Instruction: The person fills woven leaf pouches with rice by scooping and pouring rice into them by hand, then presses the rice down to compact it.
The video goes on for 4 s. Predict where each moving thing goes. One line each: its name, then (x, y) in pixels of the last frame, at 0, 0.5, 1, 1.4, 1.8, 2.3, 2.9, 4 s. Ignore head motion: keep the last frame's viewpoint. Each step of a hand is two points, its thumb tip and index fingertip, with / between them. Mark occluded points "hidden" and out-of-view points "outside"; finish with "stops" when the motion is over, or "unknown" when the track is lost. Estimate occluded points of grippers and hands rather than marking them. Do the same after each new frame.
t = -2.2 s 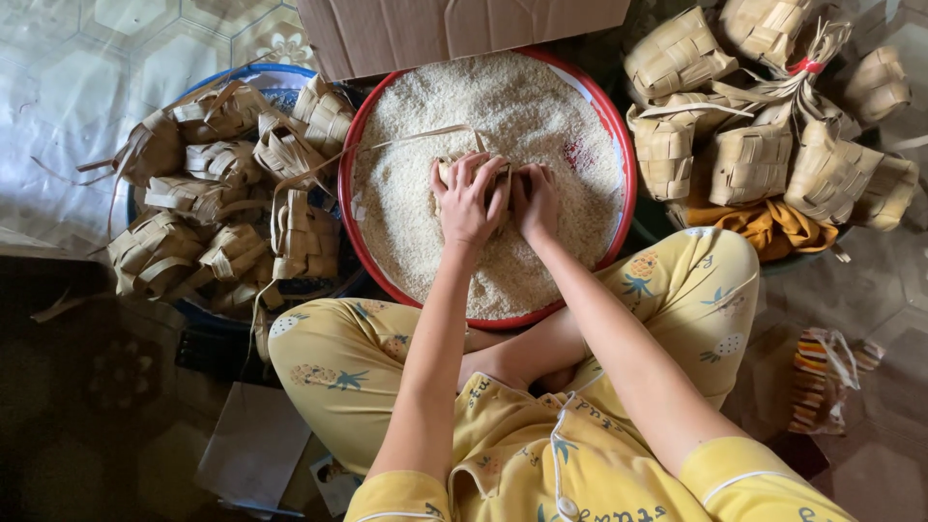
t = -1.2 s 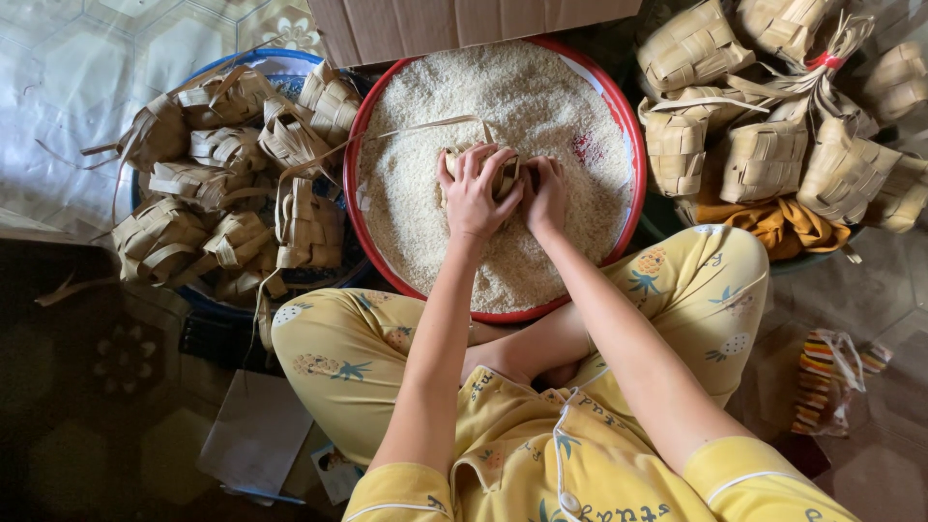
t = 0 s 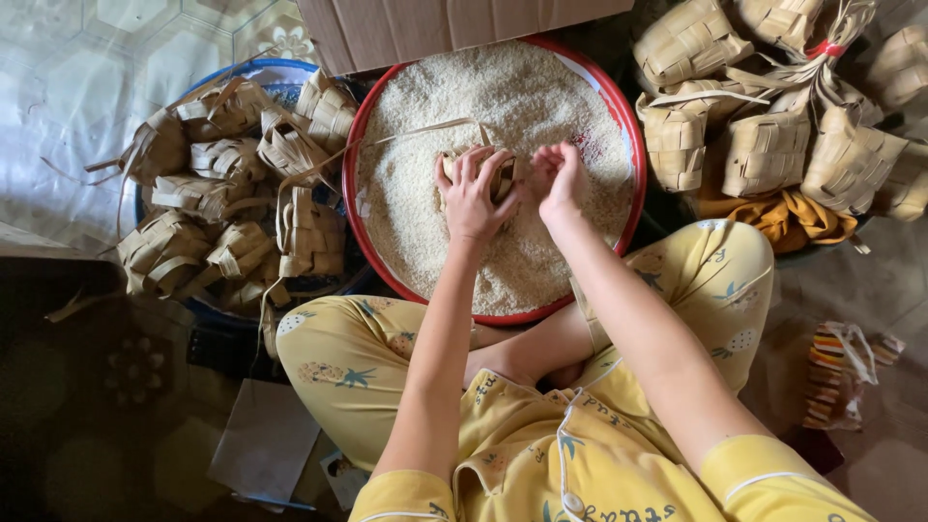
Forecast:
right hand: (568, 144)/(557, 152) (503, 130)/(497, 140) (545, 148)/(540, 147) (511, 126)/(499, 133) (526, 146)/(525, 142) (557, 134)/(545, 134) (521, 150)/(520, 147) (530, 159)/(525, 158)

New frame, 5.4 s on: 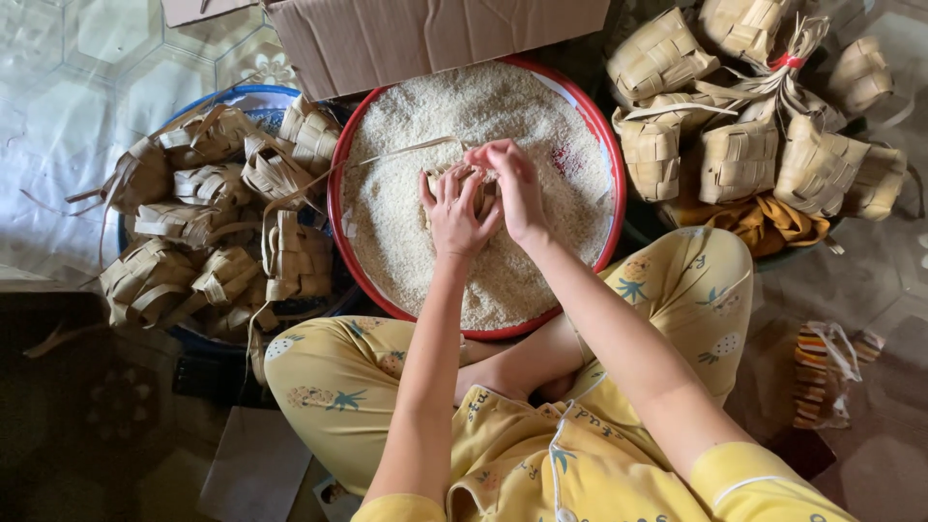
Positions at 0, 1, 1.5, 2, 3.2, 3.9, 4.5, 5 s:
right hand: (490, 147)/(476, 156) (505, 181)/(507, 176) (537, 143)/(523, 148) (536, 123)/(518, 136) (511, 172)/(504, 179) (505, 143)/(491, 153) (542, 146)/(528, 150) (533, 145)/(522, 145)

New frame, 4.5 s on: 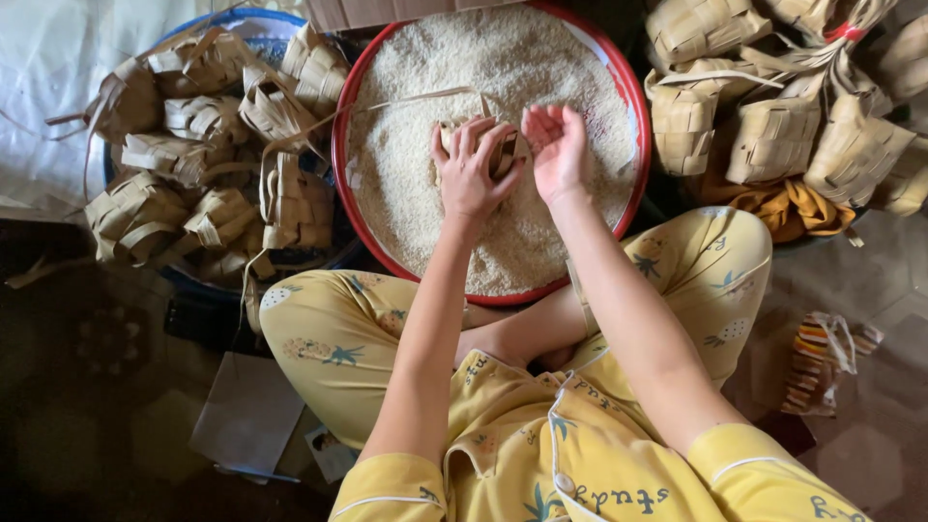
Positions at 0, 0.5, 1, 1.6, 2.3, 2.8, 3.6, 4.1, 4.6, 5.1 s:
right hand: (567, 105)/(551, 109) (559, 103)/(547, 102) (573, 116)/(557, 115) (534, 131)/(534, 132) (526, 148)/(530, 144) (521, 147)/(529, 154) stops

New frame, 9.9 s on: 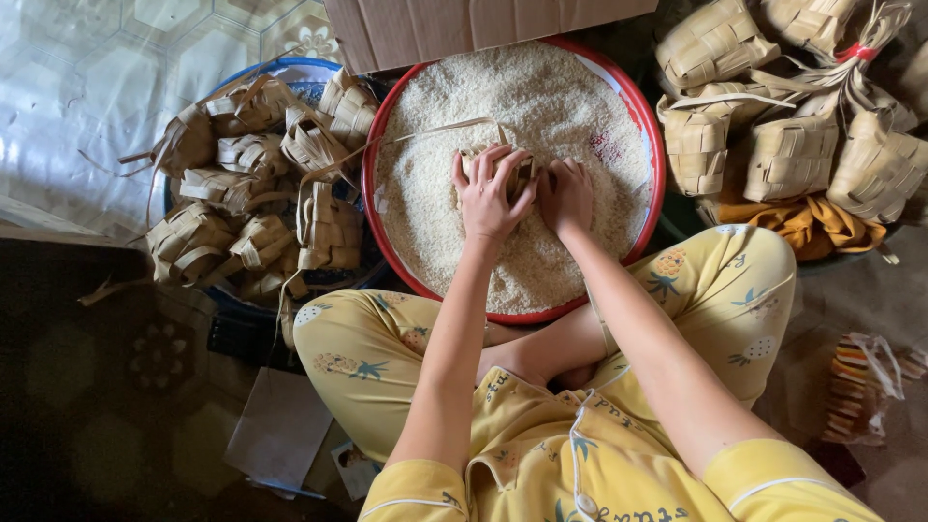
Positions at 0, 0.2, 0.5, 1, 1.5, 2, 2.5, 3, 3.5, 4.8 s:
right hand: (539, 172)/(550, 181) (539, 171)/(551, 180) (538, 170)/(550, 181) (537, 169)/(551, 180) (581, 139)/(572, 155) (542, 121)/(537, 136) (582, 119)/(569, 130) (556, 105)/(544, 121) (583, 122)/(565, 134) (542, 136)/(530, 141)

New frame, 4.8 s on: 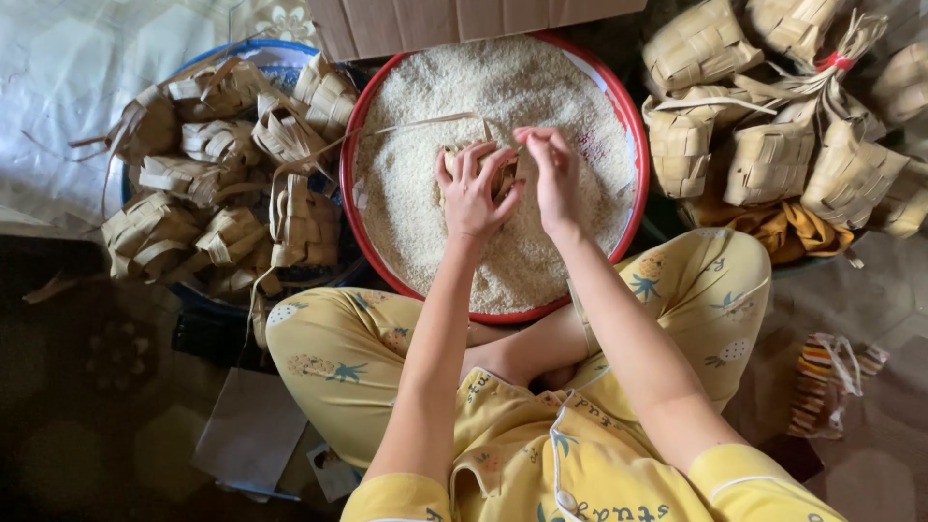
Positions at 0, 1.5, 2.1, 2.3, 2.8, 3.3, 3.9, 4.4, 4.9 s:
left hand: (521, 183)/(509, 150) (498, 177)/(494, 158) (500, 173)/(490, 159) (506, 175)/(495, 165) (519, 186)/(506, 148) stops
right hand: (527, 132)/(514, 138) (456, 184)/(474, 185) (472, 162)/(482, 170) (476, 156)/(487, 160) (616, 136)/(597, 141) (566, 114)/(544, 119) (545, 133)/(534, 143) (570, 121)/(547, 127) (544, 128)/(534, 141)

